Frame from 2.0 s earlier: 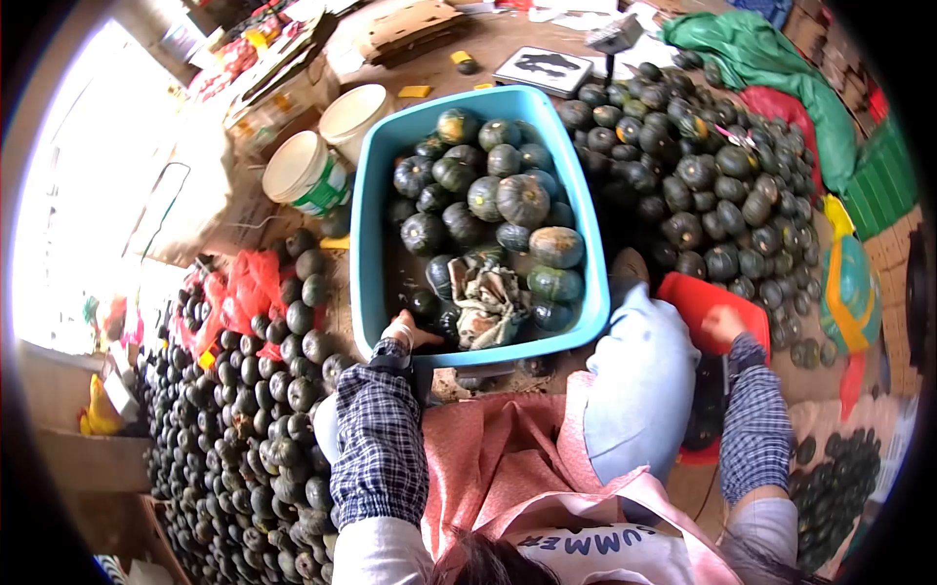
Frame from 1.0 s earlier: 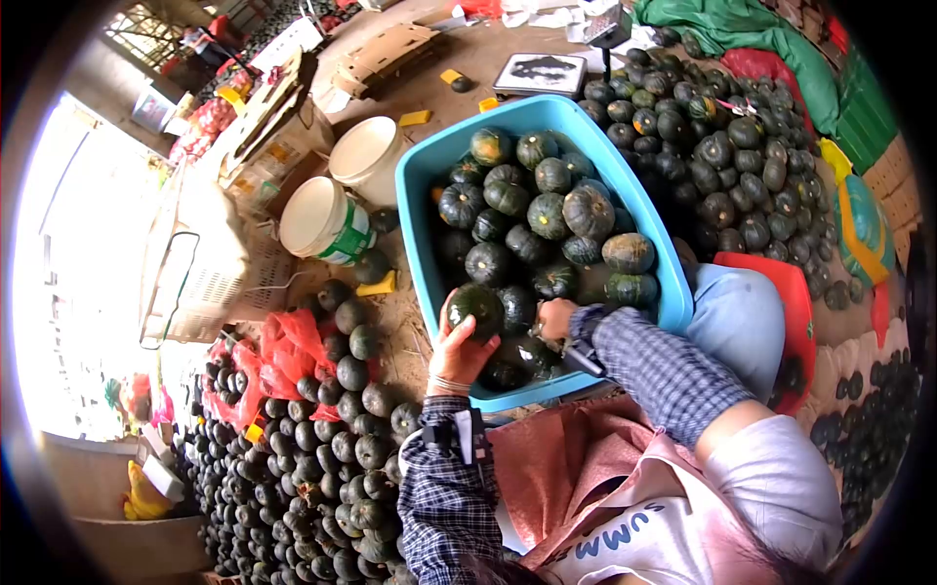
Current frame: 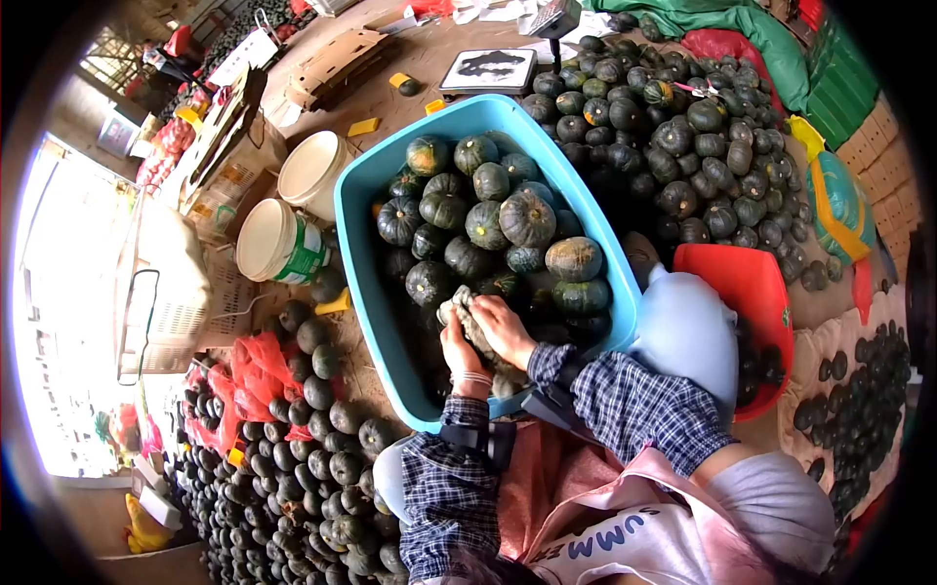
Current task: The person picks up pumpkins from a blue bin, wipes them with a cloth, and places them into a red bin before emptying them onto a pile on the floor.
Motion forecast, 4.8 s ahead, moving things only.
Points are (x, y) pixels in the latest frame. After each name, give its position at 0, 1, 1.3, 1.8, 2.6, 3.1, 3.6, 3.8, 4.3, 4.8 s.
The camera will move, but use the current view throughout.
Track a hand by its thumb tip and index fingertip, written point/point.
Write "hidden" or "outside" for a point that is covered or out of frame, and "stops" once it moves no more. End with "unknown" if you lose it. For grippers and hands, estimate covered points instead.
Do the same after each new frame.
grey-green wiping cloth: (476, 325) (514, 328) (514, 300) (517, 333) (498, 302) (513, 324) (527, 348) (527, 348) (527, 348) (499, 343)
green pumpkin with yellow patch: (468, 329) (493, 322) (491, 309) (492, 320) (493, 340) (495, 339) (510, 308) (775, 226) hidden hidden
green pumpkin with faint yellow stripes: hidden hidden hidden hidden hidden hidden hidden hidden (464, 379) (442, 358)
left hand: (446, 312)/(461, 300) (503, 322)/(479, 300) (497, 320)/(458, 309) (487, 328)/(468, 297) (510, 345)/(492, 310) (511, 352)/(489, 312) (452, 331)/(451, 294) (454, 341)/(428, 336) (473, 395)/(442, 360) (401, 351)/(443, 330)
right hand: (473, 307)/(470, 298) (511, 281)/(494, 287) (494, 293)/(499, 282) (510, 282)/(491, 289) (501, 295)/(495, 296) (503, 300)/(493, 300) (511, 345)/(508, 280) (767, 254)/(775, 194) (741, 278)/(744, 271) (521, 382)/(516, 352)

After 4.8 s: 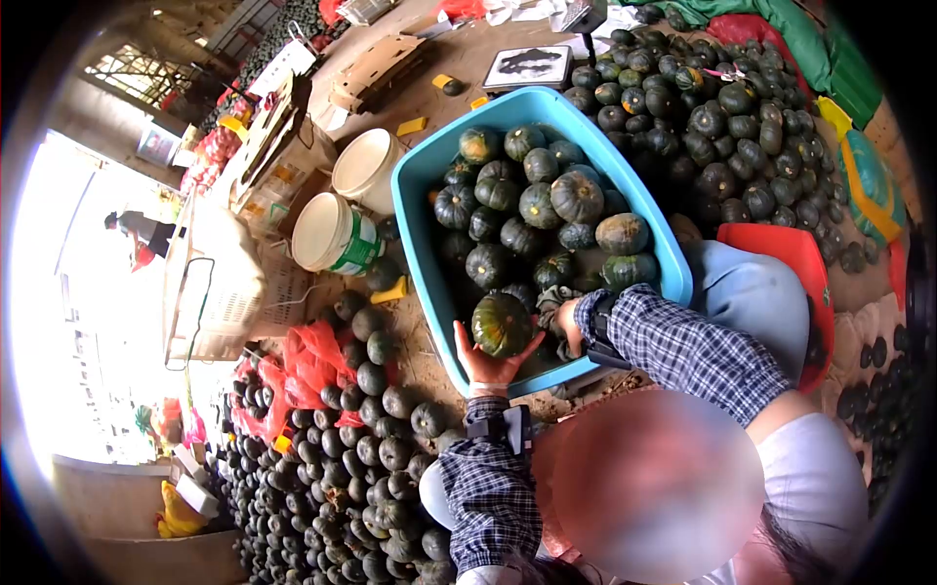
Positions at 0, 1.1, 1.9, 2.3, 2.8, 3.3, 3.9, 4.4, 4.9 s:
grey-green wiping cloth: (555, 314) (529, 316) (529, 310) (577, 320) (565, 313) (531, 284) (576, 307) (586, 302) (582, 323)
green pumpkin with faint yellow stripes: (501, 325) (509, 310) (519, 306) (545, 312) (536, 296) (526, 295) (541, 275) (546, 278) (531, 282)
left hand: (461, 318)/(501, 298) (493, 287)/(485, 290) (497, 286)/(510, 296) (521, 283)/(530, 280) (531, 285)/(522, 279) (493, 270)/(522, 260) (501, 273)/(503, 266) (514, 281)/(518, 270) (547, 286)/(510, 275)
right hand: (576, 352)/(571, 324) (505, 288)/(497, 275) (520, 314)/(508, 290) (536, 268)/(519, 279) (542, 257)/(532, 268) (526, 310)/(510, 283) (570, 233)/(539, 252) (572, 235)/(553, 239) (549, 274)/(559, 255)

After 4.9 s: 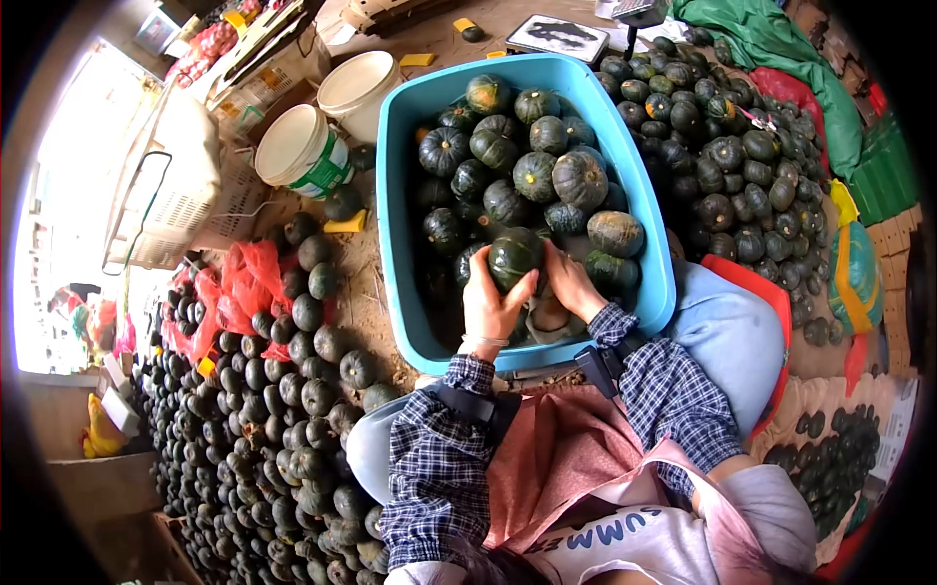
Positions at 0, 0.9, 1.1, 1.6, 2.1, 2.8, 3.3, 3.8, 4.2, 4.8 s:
grey-green wiping cloth: (546, 310) (529, 285) (529, 285) (539, 280) (528, 272) (533, 256) (526, 309) (482, 268) (501, 282) (526, 283)
green pumpkin with faint yellow stripes: (517, 259) (808, 331) hidden hidden hidden hidden hidden hidden hidden hidden
dark green ribbed pumpkin: (468, 266) (468, 266) (468, 266) (464, 293) (473, 284) (451, 272) (451, 269) (462, 279) (483, 288) (487, 265)
left hand: (533, 268)/(495, 244) (511, 329)/(507, 320) (500, 316)/(494, 299) (427, 280)/(459, 264) (433, 267)/(467, 255) (431, 269)/(453, 245) (432, 270)/(462, 246) (428, 256)/(449, 243) (473, 257)/(479, 247) (461, 251)/(498, 240)
right hand: (533, 253)/(545, 235) (808, 323)/(818, 320) (758, 368)/(771, 344) (542, 313)/(567, 284) (505, 288)/(523, 273) (547, 243)/(534, 227) (503, 319)/(515, 296) (478, 290)/(472, 272) (494, 234)/(489, 246) (492, 295)/(488, 268)

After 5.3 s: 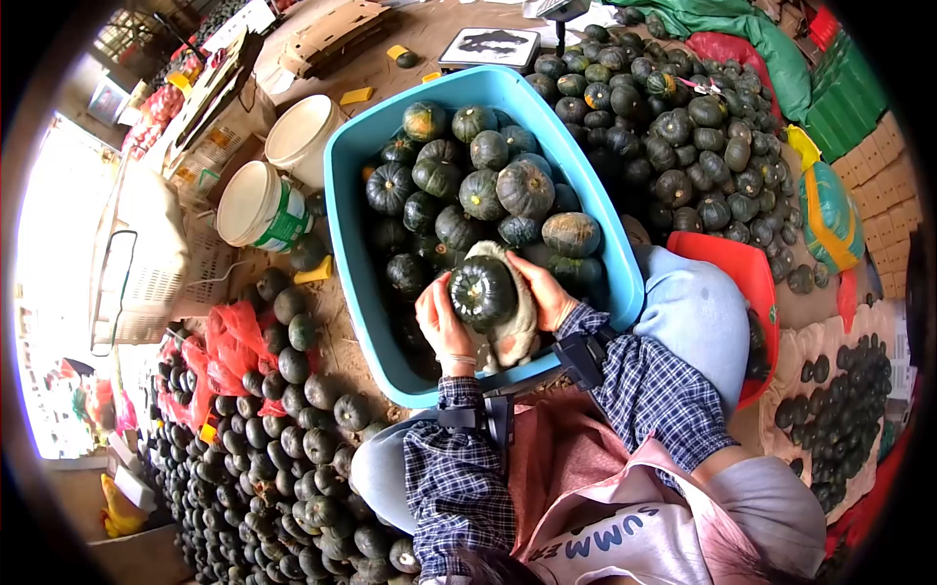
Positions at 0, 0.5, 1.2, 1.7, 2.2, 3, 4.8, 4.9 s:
grey-green wiping cloth: (511, 314) (501, 302) (500, 316) (500, 314) (491, 310) (506, 306) hidden hidden
dark green ribbed pumpkin: (482, 291) (476, 317) (464, 298) (460, 308) (460, 323) (433, 341) (778, 251) (758, 272)
left hand: (436, 280)/(445, 271) (439, 295)/(464, 275) (414, 306)/(433, 273) (492, 325)/(448, 288) (489, 332)/(445, 297) (461, 347)/(411, 325) (510, 299)/(509, 288) (504, 299)/(497, 293)
right hand: (505, 248)/(477, 259) (486, 281)/(476, 273) (505, 314)/(499, 277) (502, 314)/(491, 271) (498, 323)/(478, 293) (498, 339)/(497, 325) (768, 257)/(787, 235) (748, 273)/(765, 253)

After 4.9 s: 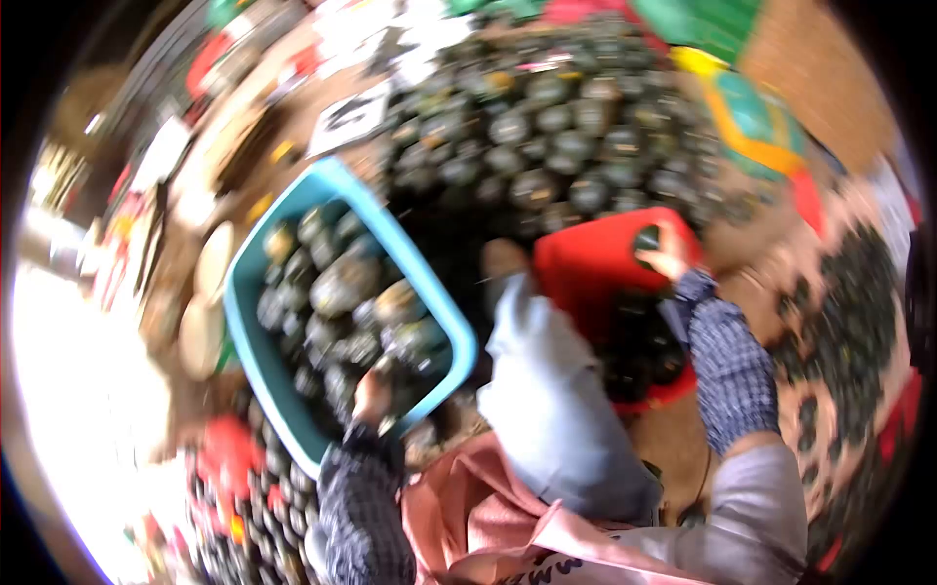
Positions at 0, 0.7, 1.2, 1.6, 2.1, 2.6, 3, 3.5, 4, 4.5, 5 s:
grey-green wiping cloth: hidden (389, 389) (384, 399) (380, 398) (334, 393) (346, 377) (329, 385) (322, 383) (353, 412) (365, 399) (365, 399)
dark green round pumpkin: (347, 374) (347, 374) (349, 373) (353, 371) (328, 397) (351, 411) (325, 387) (329, 391) (352, 414) (333, 372) (680, 299)
left hand: (386, 369)/(383, 365) (331, 377)/(330, 378) (364, 376)/(326, 360) (355, 366)/(335, 356) (297, 381)/(322, 369) (321, 399)/(329, 380) (315, 380)/(303, 379) (296, 387)/(309, 372) (319, 395)/(324, 380) (297, 382)/(314, 367) (346, 406)/(323, 398)
right hand: (637, 248)/(654, 215) (485, 226)/(458, 205) (383, 423)/(385, 396) (370, 407)/(371, 396) (321, 418)/(306, 387) (321, 362)/(323, 375) (322, 395)/(320, 365) (315, 404)/(308, 370) (312, 386)/(307, 381) (319, 377)/(324, 342) (665, 315)/(693, 279)

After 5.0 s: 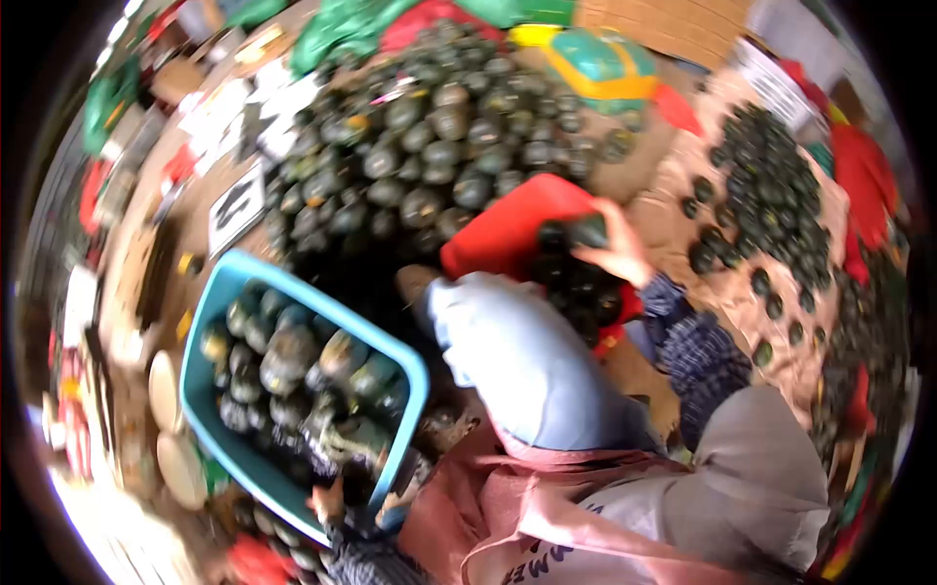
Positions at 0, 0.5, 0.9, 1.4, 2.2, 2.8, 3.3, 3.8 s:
grey-green wiping cloth: (351, 439) (351, 439) (331, 447) (291, 485) (313, 450) (305, 458) (371, 438) (371, 438)
green mottled pumpkin: hidden hidden (300, 492) (292, 481) (294, 460) (334, 457) (301, 455) (484, 181)
left hand: (341, 474)/(317, 478) (337, 472)/(315, 479) (283, 510)/(285, 488) (274, 485)/(276, 466) (285, 464)/(268, 464) (306, 454)/(311, 441) (287, 458)/(288, 444) (357, 472)/(332, 472)
right hand: (581, 250)/(591, 210) (502, 232)/(503, 202) (359, 462)/(349, 449) (308, 502)/(295, 493) (279, 435)/(279, 429) (320, 482)/(307, 470) (305, 470)/(282, 432) (471, 206)/(500, 150)

